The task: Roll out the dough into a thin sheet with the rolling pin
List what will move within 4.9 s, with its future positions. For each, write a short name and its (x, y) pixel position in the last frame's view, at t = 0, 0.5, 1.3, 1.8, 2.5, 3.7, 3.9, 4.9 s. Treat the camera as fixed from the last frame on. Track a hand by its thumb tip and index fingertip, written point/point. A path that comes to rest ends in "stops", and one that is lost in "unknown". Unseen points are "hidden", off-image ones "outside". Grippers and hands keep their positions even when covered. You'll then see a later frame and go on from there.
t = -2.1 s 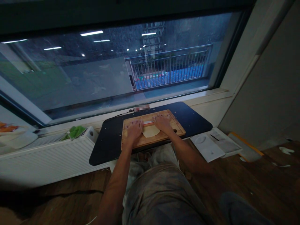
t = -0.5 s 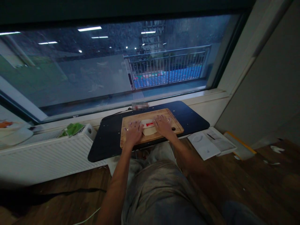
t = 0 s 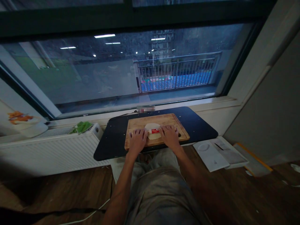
left hand: (146, 132)/(145, 131) (146, 133)/(146, 129) (147, 138)/(145, 134) (146, 128)/(145, 124) (146, 137)/(144, 134) (147, 139)/(146, 134) (147, 139)/(146, 134) (147, 133)/(146, 128)
right hand: (160, 128)/(160, 129) (159, 128)/(159, 127) (160, 135)/(160, 131) (157, 123)/(158, 124) (160, 135)/(160, 129) (159, 138)/(158, 131) (159, 139)/(158, 132) (157, 130)/(157, 126)

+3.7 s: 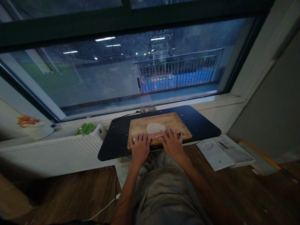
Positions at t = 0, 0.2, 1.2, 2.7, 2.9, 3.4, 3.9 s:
left hand: (149, 139)/(148, 134) (149, 140)/(148, 135) (149, 133)/(148, 128) (147, 133)/(146, 130) (147, 138)/(144, 134) (148, 138)/(145, 133) (148, 136)/(146, 132)
right hand: (161, 138)/(160, 131) (161, 138)/(160, 132) (159, 130)/(159, 126) (159, 129)/(159, 124) (160, 135)/(160, 129) (160, 134)/(158, 128) (159, 131)/(159, 127)

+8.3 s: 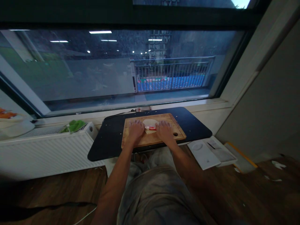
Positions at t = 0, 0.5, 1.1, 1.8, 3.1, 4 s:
right hand: (157, 123)/(159, 124) (152, 117)/(152, 114) (155, 128)/(157, 123) (154, 117)/(152, 115) (157, 121)/(158, 121) (156, 118)/(155, 117)

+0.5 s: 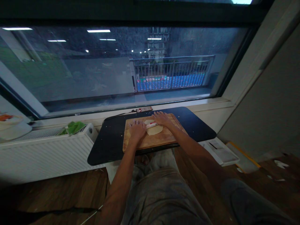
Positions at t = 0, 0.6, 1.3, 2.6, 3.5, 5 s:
left hand: (144, 124)/(143, 123) (145, 124)/(144, 122) (145, 123)/(143, 121) (145, 124)/(144, 123) (145, 123)/(144, 123) (136, 126)/(138, 122)
right hand: (154, 117)/(153, 115) (157, 129)/(159, 124) (155, 118)/(153, 115) (159, 122)/(159, 122) (158, 119)/(157, 117) (165, 124)/(164, 121)

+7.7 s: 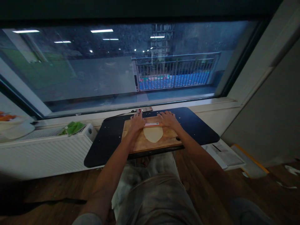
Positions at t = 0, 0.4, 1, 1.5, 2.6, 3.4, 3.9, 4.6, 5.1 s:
wooden rolling pin with red and white label: (152, 124) (153, 126) (153, 126) (152, 125) (153, 134) (154, 140) (161, 132) (164, 122) (167, 118)
left hand: (142, 118)/(142, 112) (144, 120)/(142, 115) (143, 121)/(143, 117) (144, 118)/(144, 113) (143, 127)/(144, 124) (145, 136)/(144, 131) (145, 126)/(143, 127) (152, 124)/(152, 121) (146, 124)/(143, 127)
right hand: (159, 117)/(157, 114) (160, 119)/(159, 115) (161, 120)/(160, 113) (160, 119)/(158, 114) (161, 129)/(161, 125) (165, 141)/(163, 133) (176, 136)/(172, 130) (175, 132)/(173, 125) (177, 129)/(174, 121)

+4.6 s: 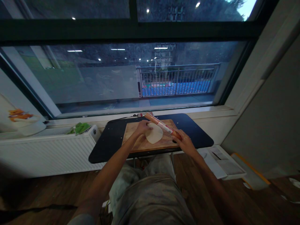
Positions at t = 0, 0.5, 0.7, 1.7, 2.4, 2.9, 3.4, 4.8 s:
wooden rolling pin with red and white label: (163, 126) (165, 123) (155, 133) (151, 136) (151, 133) (151, 136) (150, 133) (163, 125)
left hand: (152, 127)/(152, 125) (146, 127)/(144, 130) (137, 118)/(137, 121) (142, 129)/(141, 125) (143, 125)/(141, 120) (143, 124)/(141, 119) (142, 122)/(139, 118) (147, 128)/(146, 128)
right hand: (172, 135)/(171, 129) (174, 133)/(172, 125) (167, 136)/(162, 130) (159, 130)/(155, 122) (158, 125)/(156, 118) (158, 128)/(155, 119) (156, 128)/(154, 121) (170, 130)/(167, 130)

